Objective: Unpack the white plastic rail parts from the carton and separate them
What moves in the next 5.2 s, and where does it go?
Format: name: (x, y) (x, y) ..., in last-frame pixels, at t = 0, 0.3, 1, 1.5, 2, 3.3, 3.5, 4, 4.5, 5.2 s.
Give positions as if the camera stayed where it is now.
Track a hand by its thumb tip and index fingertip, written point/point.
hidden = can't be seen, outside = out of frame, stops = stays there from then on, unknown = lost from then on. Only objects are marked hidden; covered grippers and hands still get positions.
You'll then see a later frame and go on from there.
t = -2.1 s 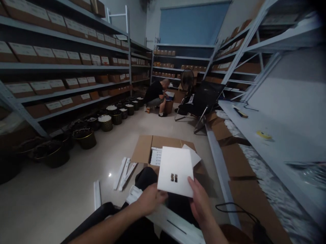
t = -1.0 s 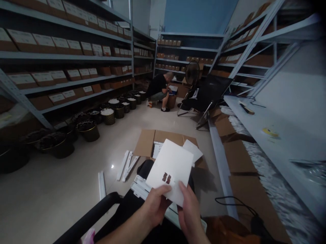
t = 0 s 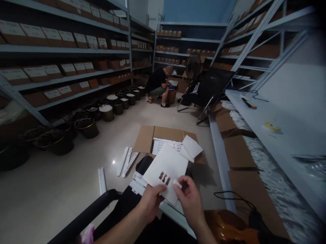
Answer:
white foam sheet with cut-outs: (167, 174) (169, 171) (164, 167) (171, 147) stops
white plastic rail: (167, 207) (167, 207) (167, 207) (167, 207) (161, 204) (154, 193) (153, 191) (153, 189) (153, 179) (153, 179)
small white foam piece: (177, 183) hidden hidden hidden hidden (171, 180) (167, 177) (165, 173) (158, 164) (157, 165)
small white foam piece: hidden (177, 185) (184, 184) hidden hidden hidden hidden hidden hidden hidden
left hand: (167, 186)/(167, 176) (166, 186)/(167, 177) (167, 167)/(167, 163) (162, 158)/(159, 157) (156, 198)/(156, 202) (156, 178)/(162, 172) (156, 178)/(162, 173) (156, 176)/(160, 172) (156, 172)/(159, 167) (155, 167)/(159, 167)
right hand: (176, 184)/(178, 182) (180, 185)/(177, 182) (186, 183)/(184, 180) (188, 194)/(184, 190) (169, 200)/(172, 204) (170, 181)/(173, 171) (167, 179)/(169, 171) (166, 173)/(168, 170) (158, 164)/(161, 162) (159, 164)/(161, 165)

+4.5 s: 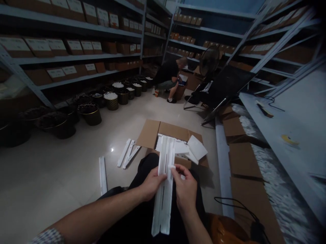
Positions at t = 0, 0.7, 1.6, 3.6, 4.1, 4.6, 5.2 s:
white plastic rail: (165, 183) (165, 183) (164, 188) (163, 191) stops
small white foam piece: (172, 167) (170, 168) (170, 170) (170, 172) stops
left hand: (169, 176)/(171, 170) (168, 170)/(171, 171) (168, 170)/(169, 173) (168, 170)/(170, 175) (169, 171)/(171, 174) (168, 171)/(171, 176) (168, 173)/(169, 177)
right hand: (173, 168)/(174, 165) (173, 168)/(173, 168) (173, 170)/(174, 173) (175, 172)/(176, 171) (174, 172)/(175, 167) (169, 176)/(168, 171) (171, 178)/(172, 169)

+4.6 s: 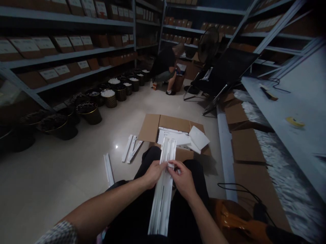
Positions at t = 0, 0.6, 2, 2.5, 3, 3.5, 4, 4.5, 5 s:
white plastic rail: (165, 183) (165, 182) (164, 184) (165, 184) (173, 170) (167, 156) (167, 159) (169, 160) (170, 159)
small white foam piece: hidden hidden hidden hidden hidden (188, 170) (188, 168) (186, 170) (180, 170)
left hand: (169, 162)/(172, 167) (169, 164)/(171, 168) (169, 165)/(170, 169) (169, 164)/(171, 165) (174, 184)/(178, 180) (169, 173)/(172, 167) (169, 174)/(173, 168) (170, 177)/(176, 171) (170, 177)/(176, 171)
right hand: (170, 167)/(169, 162) (172, 169)/(173, 160) (172, 168)/(173, 164) (172, 171)/(171, 170) unknown

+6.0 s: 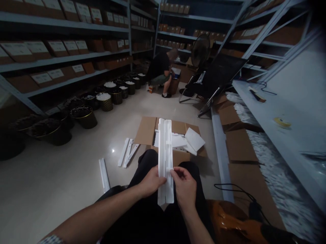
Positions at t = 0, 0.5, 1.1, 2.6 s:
white plastic rail: (166, 161) (165, 161) (165, 161) (165, 168)
left hand: (166, 181)/(171, 173) (165, 181)/(170, 173) (169, 170)/(170, 173) (166, 170)/(168, 175)
right hand: (172, 170)/(174, 169) (172, 170)/(173, 170) (172, 172)/(173, 174) (167, 174)/(172, 170)

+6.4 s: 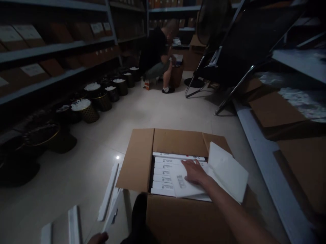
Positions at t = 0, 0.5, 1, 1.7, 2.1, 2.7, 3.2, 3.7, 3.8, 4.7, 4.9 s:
right hand: (188, 177)/(183, 162) (189, 165)/(184, 162) unknown

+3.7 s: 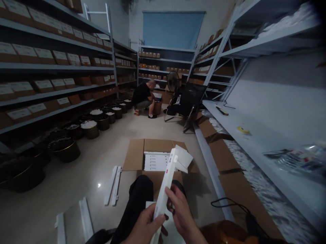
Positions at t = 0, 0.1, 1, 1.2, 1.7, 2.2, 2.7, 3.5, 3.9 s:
white plastic rail: (165, 191) (165, 192) (157, 213) (148, 215) (149, 224) stops
small white foam pieces: hidden hidden hidden (169, 224) (173, 208) (167, 205) (165, 203) (156, 204) (161, 195)
left hand: (164, 213)/(167, 211) (162, 210)/(168, 214) (161, 207)/(165, 200) (155, 205)/(160, 200) (153, 209)/(160, 199) (152, 211)/(160, 200) (152, 213)/(160, 203) (155, 199)/(158, 199) (152, 197)/(157, 197)
right hand: (167, 187)/(165, 188) (170, 188)/(167, 188) (161, 213)/(159, 215) (164, 210)/(161, 208) (175, 208)/(173, 199) (168, 206)/(169, 197) (164, 205)/(167, 204) (157, 207)/(153, 201) (162, 195)/(164, 191)

